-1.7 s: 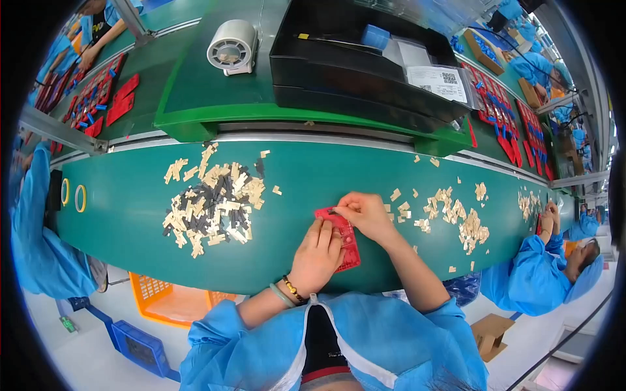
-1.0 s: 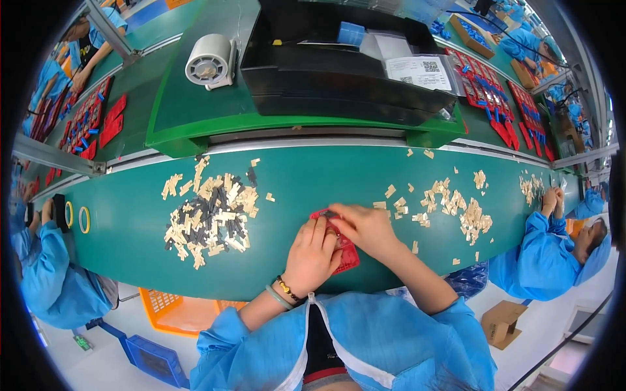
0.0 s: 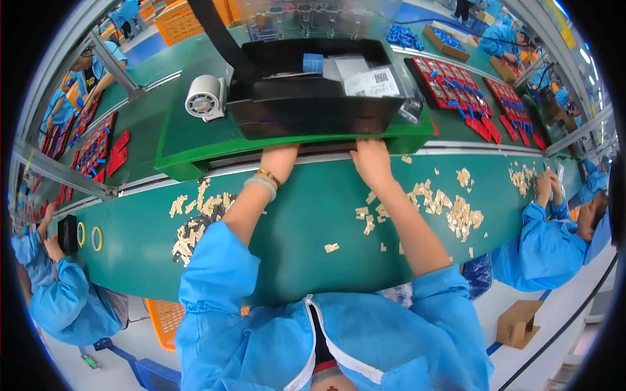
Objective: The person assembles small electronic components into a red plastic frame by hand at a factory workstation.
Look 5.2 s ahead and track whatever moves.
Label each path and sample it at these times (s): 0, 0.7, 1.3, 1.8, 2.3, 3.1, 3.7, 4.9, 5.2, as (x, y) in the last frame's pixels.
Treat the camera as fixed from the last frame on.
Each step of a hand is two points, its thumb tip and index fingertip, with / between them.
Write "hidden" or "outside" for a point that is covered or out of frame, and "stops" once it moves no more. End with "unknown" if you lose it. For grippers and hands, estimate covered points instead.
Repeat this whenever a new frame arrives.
red plastic frame: hidden hidden (458, 162) (326, 238) (318, 253) (317, 246) hidden hidden hidden
red plastic frame: hidden hidden hidden hidden hidden hidden (464, 126) (307, 240) (307, 240)
left hand: (289, 150)/(294, 144) (254, 228)/(255, 212) (240, 182)/(242, 169) (256, 202)/(253, 189) (289, 243)/(291, 235) (248, 248)/(246, 248) (283, 172)/(285, 167) (312, 241)/(316, 239) (309, 243)/(314, 242)
right hand: (353, 149)/(357, 134) (378, 242)/(377, 211) (449, 165)/(449, 161) (329, 276)/(318, 270) (311, 243)/(303, 238) (352, 251)/(345, 238) (456, 146)/(458, 133) (320, 236)/(316, 225) (319, 236)/(313, 228)

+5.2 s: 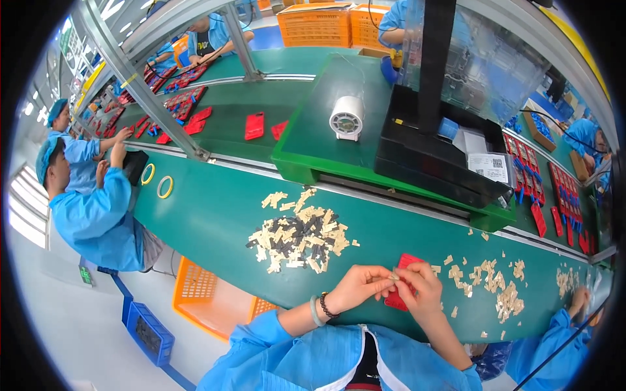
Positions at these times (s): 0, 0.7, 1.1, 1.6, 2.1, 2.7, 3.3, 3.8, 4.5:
small black adhesive piece: (394, 277) hidden hidden hidden hidden hidden (395, 257) (393, 257) (400, 259)
left hand: (391, 282)/(394, 283) (406, 303)/(408, 297) (404, 304)/(404, 299) (404, 283)/(416, 272) (403, 302)/(404, 286) (387, 300)/(393, 278) (389, 293)/(392, 271) (389, 292)/(392, 271) (390, 288)/(394, 272)
right hand: (402, 279)/(403, 271) (419, 302)/(430, 294) (417, 302)/(423, 299) (420, 287)/(422, 280) (420, 298)/(418, 292) (405, 285)/(409, 280) (400, 256)/(399, 258) (399, 256)/(399, 258) (404, 270)/(408, 260)

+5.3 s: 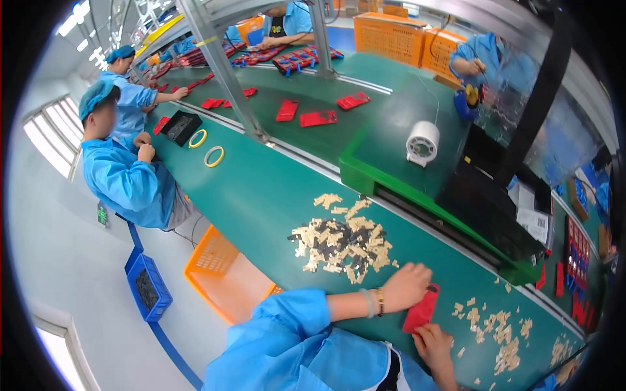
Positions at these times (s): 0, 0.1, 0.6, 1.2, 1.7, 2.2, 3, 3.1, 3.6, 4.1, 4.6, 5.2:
red plastic frame: (422, 309) (440, 299) hidden hidden hidden hidden hidden hidden hidden hidden hidden hidden
red plastic frame: hidden hidden (567, 280) (537, 263) (555, 301) (427, 309) (430, 311) (430, 311) (430, 311) (430, 311) (433, 312) (421, 316)
small black adhesive piece: hidden hidden hidden hidden hidden (414, 263) (432, 283) (426, 289) hidden hidden hidden (430, 293)
left hand: (415, 291)/(422, 273) (399, 270)/(404, 244) (350, 230)/(351, 228) (332, 225)/(334, 222) (357, 231)/(357, 229) (412, 264)/(412, 265) (422, 288)/(426, 290) (421, 294)/(424, 295) (423, 334)/(428, 328) (421, 325)/(427, 319) (421, 305)/(437, 302) (411, 317)/(421, 306)
right hand: (416, 336)/(419, 329) (431, 328)/(434, 320) (489, 292)/(491, 285) (530, 271)/(541, 261) (552, 302)/(557, 297) (398, 321)/(408, 306) (434, 294)/(442, 285) (430, 296)/(435, 288) (467, 317)/(475, 316) (429, 328)/(439, 321) (435, 332)/(444, 325) (434, 295)/(432, 297)

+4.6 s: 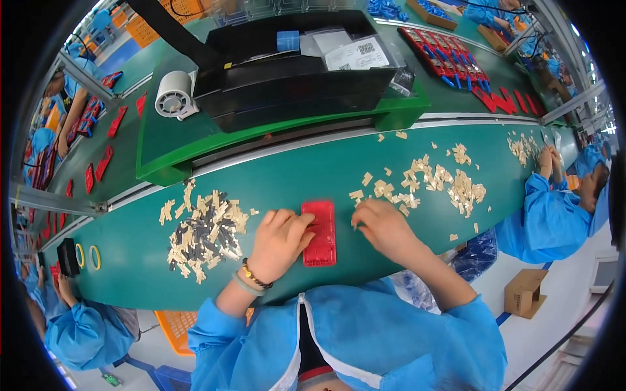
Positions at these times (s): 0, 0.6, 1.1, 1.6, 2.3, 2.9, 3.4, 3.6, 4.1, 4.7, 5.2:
red plastic frame: (318, 233) (323, 235) (323, 235) (322, 235) (325, 234) (196, 238) (98, 176) stops
left hand: (306, 232)/(316, 218) (321, 241)/(318, 225) (323, 240)/(319, 224) (322, 240)/(318, 227) (322, 227)/(319, 208) (214, 264)/(206, 256) (144, 189)/(133, 180) (163, 191)/(156, 182) (208, 230)/(200, 220) (219, 226)/(198, 207) (224, 217)/(210, 207)
right hand: (352, 239)/(352, 228) (322, 204)/(324, 207) (321, 206)/(323, 206) (333, 216)/(332, 205) (337, 266)/(334, 257) (277, 268)/(262, 261) (398, 210)/(396, 205) (394, 213)/(388, 206) (422, 162)/(420, 152) (425, 147)/(420, 139) (425, 162)/(420, 156)

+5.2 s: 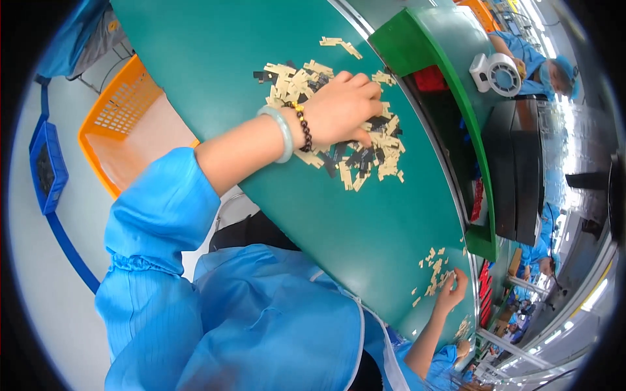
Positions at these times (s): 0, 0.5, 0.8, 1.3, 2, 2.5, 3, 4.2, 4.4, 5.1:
red plastic frame: hidden hidden hidden (486, 280) (476, 293) (422, 248) (417, 254) stops
left hand: (370, 135)/(376, 113) (381, 114)/(383, 111) (361, 110)/(378, 100) (330, 90)/(326, 84) (376, 134)/(388, 133) (381, 185)/(395, 184) (361, 210)/(381, 203) (486, 229)/(492, 224) (486, 237)/(491, 234) (430, 325)/(462, 291)
right hand: (452, 276)/(454, 269) (313, 297)/(307, 276) (372, 310)/(364, 296) (470, 276)/(474, 271) (469, 295)/(472, 293) (364, 269)/(376, 258) (320, 300)/(315, 280) (486, 239)/(492, 236) (484, 242)/(494, 239) (509, 304)/(517, 258)

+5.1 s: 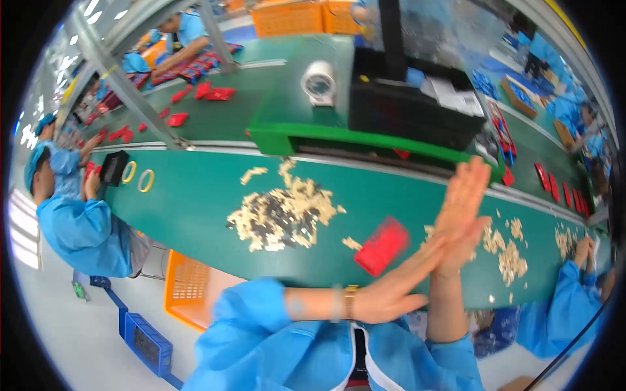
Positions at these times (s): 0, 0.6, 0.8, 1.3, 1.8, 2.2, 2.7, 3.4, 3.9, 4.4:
pile of black and beige adhesive pieces: (282, 213) (282, 213) (282, 213) (282, 213) (278, 211) (241, 212) stops
small black adhesive piece: (351, 243) (351, 243) (351, 243) (351, 243) (351, 243) (351, 243) (351, 243) (382, 254) (368, 209) (367, 212)
left hand: (422, 298)/(441, 247) (295, 318)/(305, 310) (346, 283)/(366, 261) (342, 272)/(350, 249) (324, 251)/(321, 214) (246, 235)/(241, 205) (301, 230)/(306, 199) (324, 281)/(330, 276) (365, 219)/(363, 207) (363, 223)/(365, 219)
right hand: (487, 219)/(478, 164) (392, 266)/(402, 236) (418, 245)/(429, 217) (457, 217)/(463, 194) (349, 240)/(352, 201) (247, 206)/(241, 183) (389, 274)/(388, 249) (378, 266)/(378, 250) (374, 214)/(375, 211) (371, 223)/(370, 215)

